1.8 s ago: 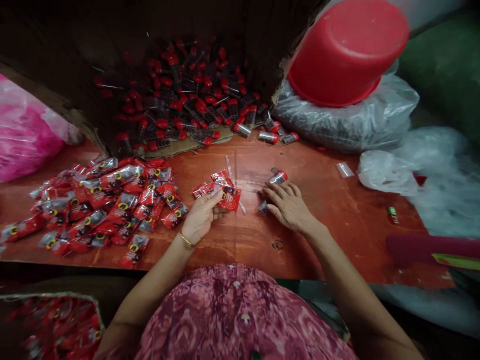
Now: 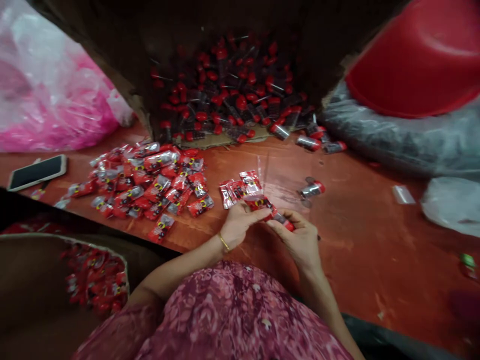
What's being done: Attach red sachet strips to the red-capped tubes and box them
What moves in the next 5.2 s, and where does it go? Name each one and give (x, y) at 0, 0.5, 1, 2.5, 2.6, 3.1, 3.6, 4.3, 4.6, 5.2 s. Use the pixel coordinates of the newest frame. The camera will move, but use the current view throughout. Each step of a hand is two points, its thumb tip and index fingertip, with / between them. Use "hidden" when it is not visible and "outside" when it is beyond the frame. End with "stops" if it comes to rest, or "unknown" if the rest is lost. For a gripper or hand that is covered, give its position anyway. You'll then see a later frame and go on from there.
red printed sachet: (259, 205) (261, 198) (262, 202) (267, 204) (265, 205) (257, 222) (240, 232) (200, 207) (189, 213) (189, 213)
red-capped clear tube: (278, 217) (266, 199) (267, 202) (280, 205) (278, 207) (267, 222) (241, 234) (199, 207) (189, 210) (189, 210)
open cardboard box of packets: (60, 295) (60, 295) (60, 295) (60, 295) (60, 295) (60, 295) (60, 295) outside outside outside
left hand: (275, 210)/(267, 202) (270, 200)/(264, 197) (276, 208)/(271, 204) (277, 212)/(269, 209) (273, 212)/(266, 213) (262, 228)/(260, 226) (243, 247)/(245, 233) (131, 269)/(116, 252) (137, 272)/(133, 251) (145, 281)/(151, 266)
right hand: (266, 219)/(272, 214) (269, 213)/(270, 207) (267, 214)/(270, 209) (286, 202)/(270, 195) (283, 202)/(268, 196) (271, 217)/(258, 212) (248, 227)/(238, 224) (192, 207)/(195, 203) (182, 208)/(192, 185) (179, 209)/(188, 183)

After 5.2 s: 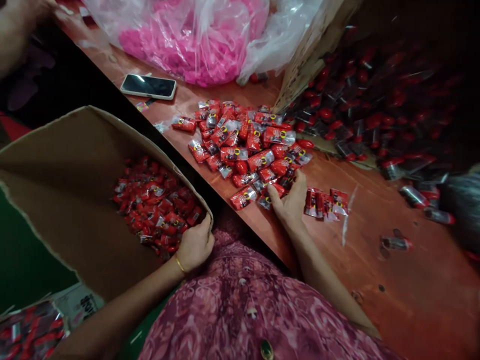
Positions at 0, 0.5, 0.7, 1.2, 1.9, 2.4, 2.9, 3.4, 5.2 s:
open cardboard box of packets: (109, 200) (116, 210) (116, 210) (116, 210) (116, 210) (116, 210) (116, 210) (116, 210) hidden
tube packed in red sachet: (244, 197) (247, 197) (232, 195) (175, 195) (158, 205) (158, 206) (167, 209) (168, 205) hidden
left hand: (209, 231)/(212, 221) (246, 209)/(240, 194) (237, 205)/(229, 192) (186, 203)/(172, 191) (168, 211)/(153, 201) (168, 212)/(155, 203) (167, 207)/(173, 210) (161, 207)/(176, 205) unknown

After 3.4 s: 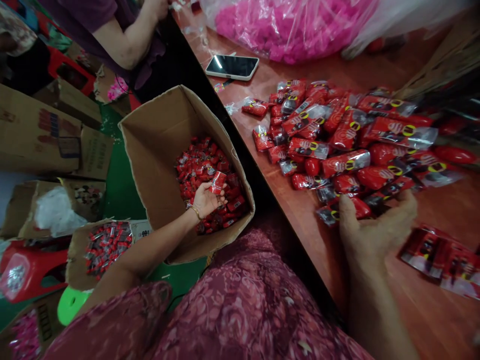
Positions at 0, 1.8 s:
right hand: (334, 200)/(399, 187) (339, 191)/(395, 181)

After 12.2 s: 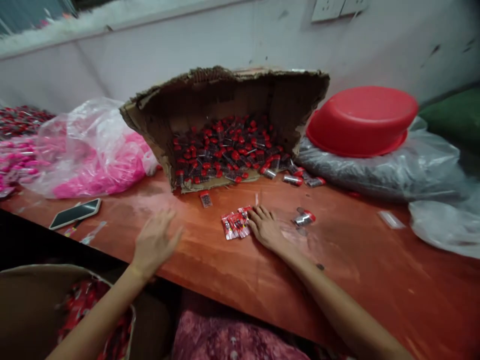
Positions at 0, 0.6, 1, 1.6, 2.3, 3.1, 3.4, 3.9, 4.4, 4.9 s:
bunch of red-capped tubes: (203, 160) (207, 149) (204, 157) (246, 182) (269, 198) (286, 206) stops
red printed sachet: hidden hidden hidden hidden hidden hidden hidden (230, 224) (239, 228) (242, 228)
left hand: (176, 227)/(170, 213) (167, 187)/(172, 188) (176, 189)/(174, 195) (219, 206)/(211, 196) (237, 226)/(232, 214) (223, 244)/(227, 231) (231, 231)/(233, 225) (232, 218)/(233, 214) (237, 230)/(240, 225) (236, 232)/(243, 241)
right hand: (250, 218)/(248, 210) (181, 157)/(182, 148) (188, 158)/(189, 146) (241, 172)/(241, 162) (238, 185)/(241, 178) (238, 231)/(235, 224) (256, 224)/(253, 217) (244, 231)/(242, 229) (241, 233)/(243, 232) (248, 232)/(248, 231)

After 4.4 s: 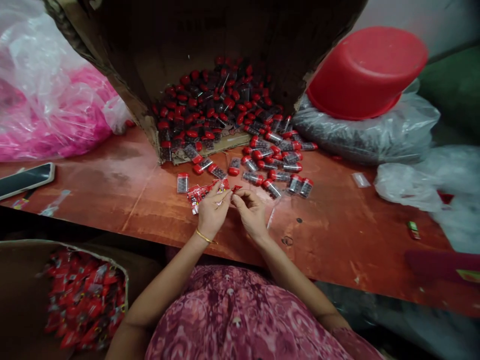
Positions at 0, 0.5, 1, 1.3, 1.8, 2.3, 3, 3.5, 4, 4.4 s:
red printed sachet: (231, 191) (234, 191) (196, 198) (169, 199) (156, 197) (164, 193) (195, 197) (198, 199) (213, 204) (215, 205)
red-capped clear tube: (182, 183) (182, 183) (182, 183) (182, 183) (182, 183) (185, 180) (229, 210) (236, 213) (235, 222) (234, 214)
left hand: (229, 194)/(231, 189) (229, 195)/(234, 203) (202, 198)/(205, 205) (176, 197)/(179, 202) (162, 191)/(162, 197) (163, 185)/(168, 191) (200, 190)/(203, 199) (205, 194)/(203, 206) (219, 200)/(216, 213) (224, 204)/(220, 205)
right hand: (234, 196)/(236, 195) (241, 195)/(241, 194) (207, 201)/(202, 203) (183, 199)/(180, 202) (169, 190)/(170, 198) (170, 183)/(179, 178) (218, 214)/(214, 213) (225, 217)/(223, 216) (226, 224)/(224, 225) (223, 215)/(223, 217)

